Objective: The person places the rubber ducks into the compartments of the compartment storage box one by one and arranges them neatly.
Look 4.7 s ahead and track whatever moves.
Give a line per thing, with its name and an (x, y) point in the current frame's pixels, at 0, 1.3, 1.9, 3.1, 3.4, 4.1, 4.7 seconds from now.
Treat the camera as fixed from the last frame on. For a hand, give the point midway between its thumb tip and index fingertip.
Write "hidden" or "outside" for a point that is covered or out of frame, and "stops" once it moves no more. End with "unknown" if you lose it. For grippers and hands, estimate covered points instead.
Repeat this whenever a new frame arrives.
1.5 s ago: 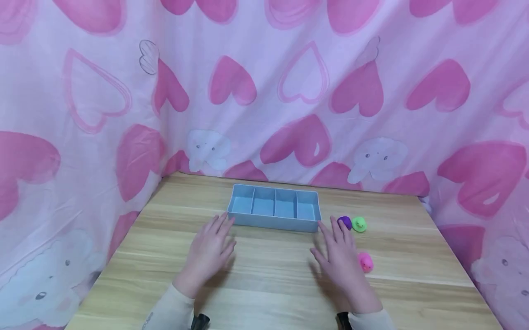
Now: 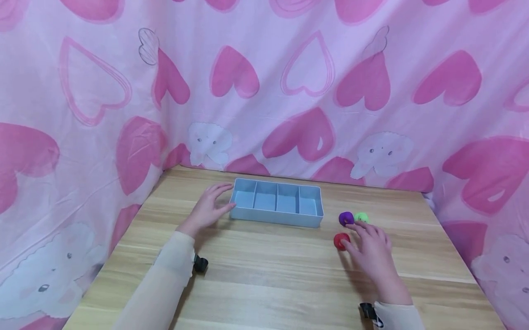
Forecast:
red rubber duck: (341, 241) (342, 240) (338, 231) (321, 202) (315, 202) (292, 196) (275, 194)
right hand: (348, 235) (344, 241) (340, 232) (322, 205) (315, 204) (292, 198) (274, 196)

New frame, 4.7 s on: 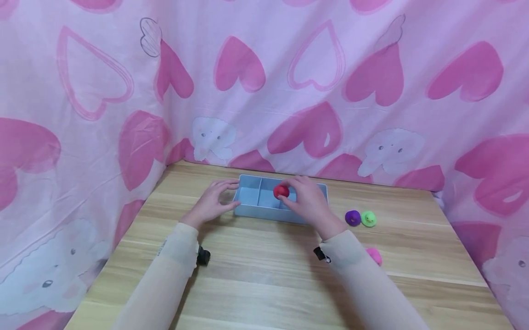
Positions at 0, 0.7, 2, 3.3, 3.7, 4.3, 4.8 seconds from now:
red rubber duck: (281, 192) (267, 185) (249, 193) stops
right hand: (280, 194) (265, 187) (246, 194) (247, 197) (246, 193) (256, 188) (273, 190)

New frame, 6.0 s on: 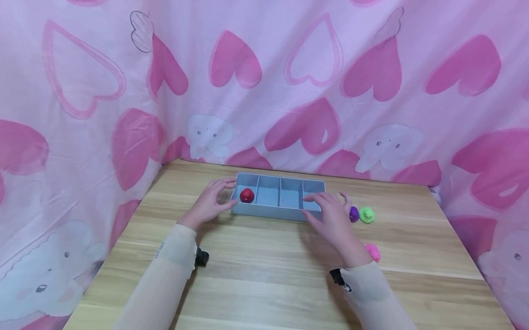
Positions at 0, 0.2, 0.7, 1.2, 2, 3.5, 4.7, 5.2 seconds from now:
pink rubber duck: (373, 253) (373, 253) (373, 253) (373, 253) (373, 253) (364, 247) (340, 217) (321, 208)
right hand: (305, 206) (315, 209) (338, 215) (359, 225) (376, 248) (370, 248) (346, 221) (324, 211)

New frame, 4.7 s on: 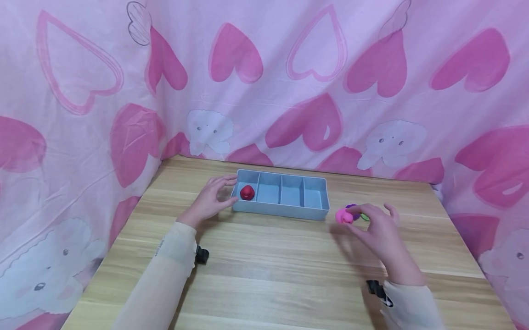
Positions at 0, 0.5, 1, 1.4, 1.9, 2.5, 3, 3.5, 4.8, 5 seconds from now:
pink rubber duck: (344, 216) (324, 207) (306, 204) (297, 198) (281, 192) (270, 190) (269, 191) (269, 193) stops
right hand: (349, 220) (327, 210) (306, 207) (297, 200) (280, 193) (267, 191) (266, 190) (267, 193) (273, 191) (280, 192)

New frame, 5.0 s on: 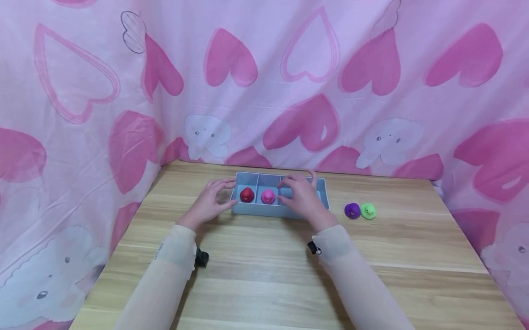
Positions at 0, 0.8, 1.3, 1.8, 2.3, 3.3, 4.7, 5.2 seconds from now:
purple rubber duck: (352, 211) (352, 211) (352, 211) (352, 211) (352, 211) (352, 211) (345, 193) (327, 191)
right hand: (278, 193) (300, 196) (319, 198) (339, 200) (352, 204) (355, 211) (348, 196) (330, 193)

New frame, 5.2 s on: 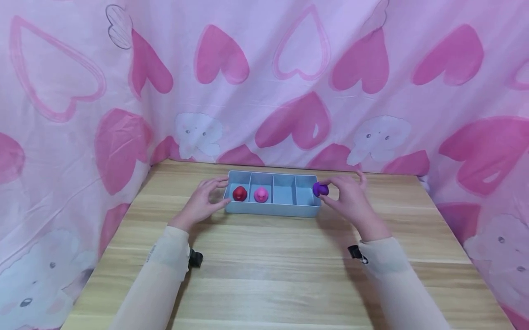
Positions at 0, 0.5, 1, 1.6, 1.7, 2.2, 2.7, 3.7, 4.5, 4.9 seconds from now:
purple rubber duck: (320, 189) (300, 189) (289, 188) (285, 192) (285, 193) stops
right hand: (323, 190) (301, 190) (289, 189) (285, 193) (284, 193) (282, 194) (283, 195) (303, 188) (330, 194) (347, 202)

